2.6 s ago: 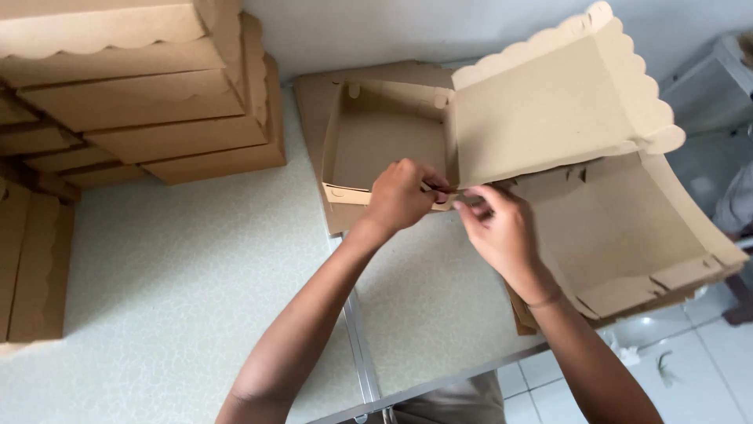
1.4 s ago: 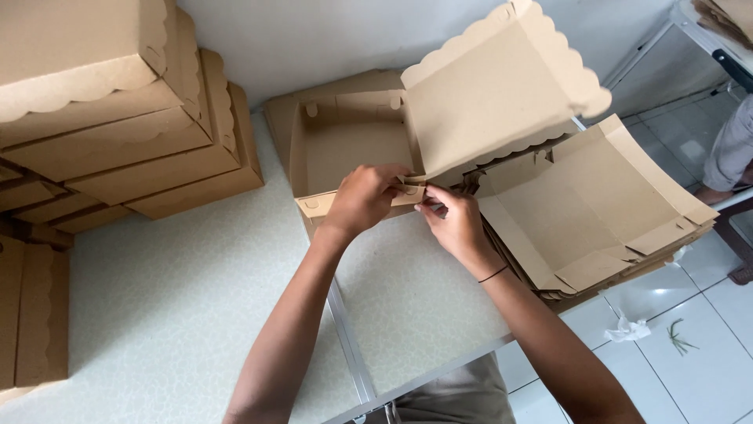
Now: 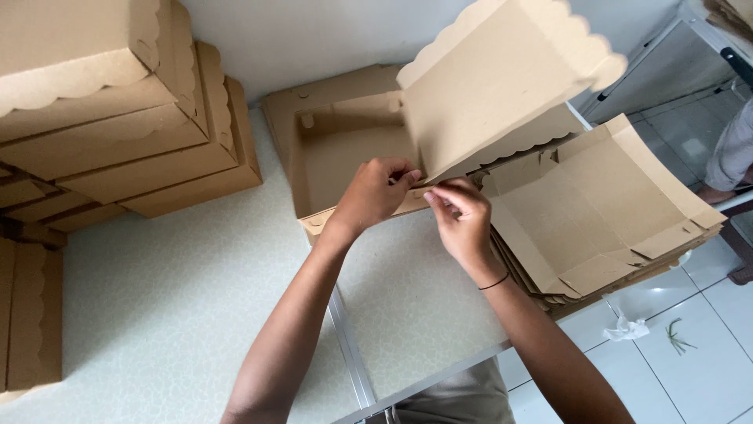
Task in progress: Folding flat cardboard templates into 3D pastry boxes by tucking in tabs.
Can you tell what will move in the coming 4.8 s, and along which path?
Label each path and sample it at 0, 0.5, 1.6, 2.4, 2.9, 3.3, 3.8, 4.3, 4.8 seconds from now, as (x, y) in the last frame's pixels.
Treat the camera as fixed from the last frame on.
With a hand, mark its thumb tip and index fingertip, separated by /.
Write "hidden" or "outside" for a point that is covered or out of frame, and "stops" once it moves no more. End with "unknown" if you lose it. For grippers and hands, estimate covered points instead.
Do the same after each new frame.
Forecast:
brown cardboard pastry box with scalloped lid: (418, 127) (412, 135) (407, 141) (397, 137) (386, 132) (343, 150) (386, 131) (360, 137) (339, 140)
left hand: (411, 176)/(415, 184) (408, 185)/(405, 200) (395, 201)/(393, 209) (387, 213)/(394, 195) (388, 215)/(412, 200) (384, 232)/(392, 198) (285, 136)/(275, 110) (344, 93)/(344, 106) (338, 80)/(339, 91)
right hand: (428, 192)/(430, 189) (422, 203)/(424, 197) (419, 208)/(419, 208) (463, 172)/(498, 160) (436, 182)/(446, 150) (411, 184)/(412, 149) (475, 106)/(471, 110) (376, 75)/(352, 35) (353, 87)/(352, 67)

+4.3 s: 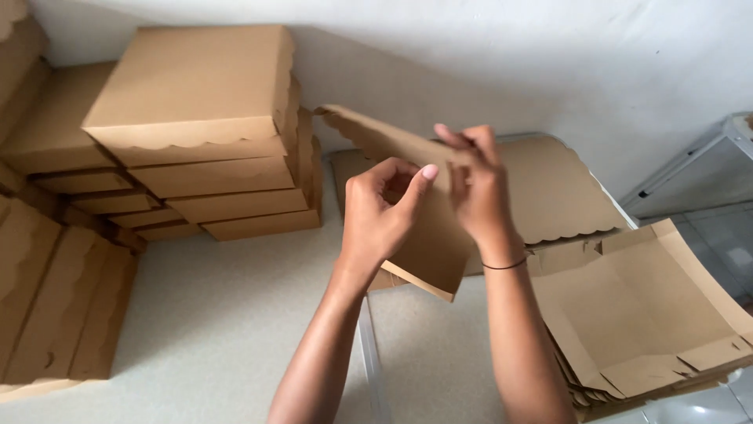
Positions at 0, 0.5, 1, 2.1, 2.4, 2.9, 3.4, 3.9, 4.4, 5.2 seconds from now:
brown cardboard pastry box with scalloped lid: (429, 206) (417, 208) (416, 206) (418, 202) (416, 201) (419, 208) (410, 206) (411, 203) (418, 202) (404, 198)
left hand: (432, 173)/(427, 182) (430, 163)/(428, 171) (411, 152)/(414, 162) (433, 160)/(423, 168) (418, 169)/(415, 162) (406, 174)/(419, 166) (405, 167)/(406, 169) (396, 153)/(398, 153) (419, 158)/(422, 160) (427, 165)/(429, 163)
right hand: (451, 157)/(440, 127) (434, 166)/(437, 152) (439, 161)/(432, 158) (441, 156)/(448, 160) (438, 164)/(443, 170) (435, 180)/(438, 184) (436, 178)/(438, 180) (435, 154)/(439, 161) (434, 149)/(433, 153) (435, 144)/(437, 151)

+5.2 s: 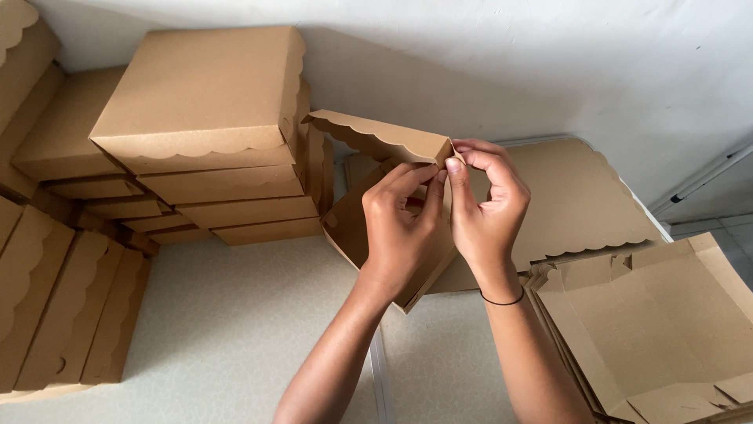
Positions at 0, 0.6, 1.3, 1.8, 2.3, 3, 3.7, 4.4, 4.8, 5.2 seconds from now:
brown cardboard pastry box with scalloped lid: (418, 212) (431, 214) (434, 219) (426, 219) (418, 224) (416, 222) (462, 223) (459, 230) (459, 238) (459, 237)
left hand: (442, 176)/(446, 174) (440, 175)/(447, 174) (441, 172)/(452, 172) (435, 178)/(437, 173) (425, 175)/(429, 172) (446, 182)/(452, 177) (385, 151)/(377, 141) (425, 170)/(435, 160) (438, 183)/(449, 180) (432, 178)/(431, 173)
right hand: (452, 155)/(454, 162) (446, 164)/(452, 169) (454, 175)/(461, 173) (445, 178)/(453, 180) (433, 187)/(439, 182) (455, 172)/(461, 177) (582, 133)/(596, 145) (455, 171)/(452, 183) (447, 174)/(453, 191) (452, 189)/(464, 197)

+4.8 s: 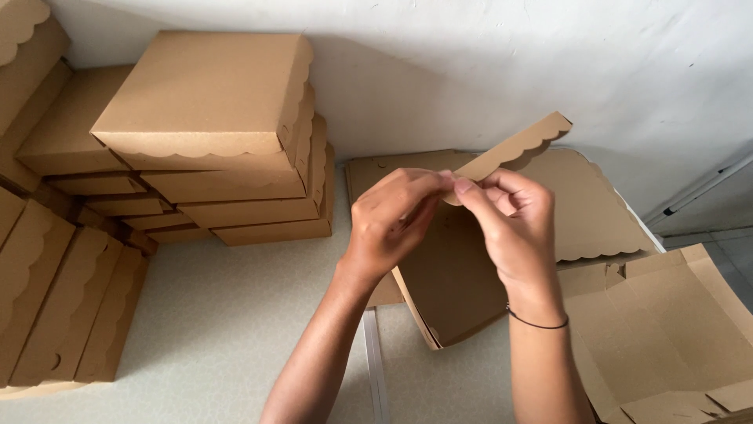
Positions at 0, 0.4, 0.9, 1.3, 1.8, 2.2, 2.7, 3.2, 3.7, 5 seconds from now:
brown cardboard pastry box with scalloped lid: (461, 241) (461, 241) (454, 233) (450, 234) (451, 233) (448, 233) (453, 230) (457, 239) (463, 238) (464, 235)
left hand: (442, 188)/(454, 185) (436, 182)/(435, 178) (424, 180)/(422, 167) (423, 174)/(420, 166) (426, 172)/(420, 163) (424, 169)/(418, 163) (428, 169)/(424, 164) (428, 174)/(427, 172) (432, 172)/(423, 163) (422, 178)/(426, 177)
right hand: (451, 179)/(456, 196) (455, 194)/(467, 203) (436, 177)/(436, 180) (432, 177)/(433, 174) (438, 179)/(440, 170) (441, 178)/(441, 174) (440, 176)/(444, 174) (440, 179)/(449, 177) (436, 177)/(429, 178) (440, 175)/(436, 183)

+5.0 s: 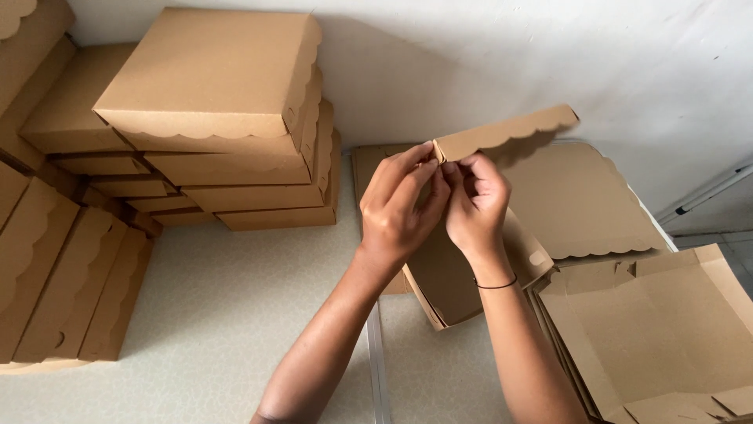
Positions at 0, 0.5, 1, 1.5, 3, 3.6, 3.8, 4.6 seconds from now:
brown cardboard pastry box with scalloped lid: (471, 226) (474, 225) (445, 212) (437, 222) (423, 187) stops
left hand: (430, 166)/(434, 165) (416, 164)/(415, 172) (347, 150)/(362, 165) (352, 188)/(386, 157) (385, 187)/(361, 168) (386, 194)/(361, 175) (388, 194)/(361, 171) (383, 173)/(366, 175)
right hand: (448, 164)/(444, 172) (430, 164)/(427, 157) (525, 158)/(527, 167) (512, 202)/(505, 169) (463, 209)/(490, 189) (473, 201)/(489, 195) (470, 203)/(493, 187) (478, 172)/(474, 181)

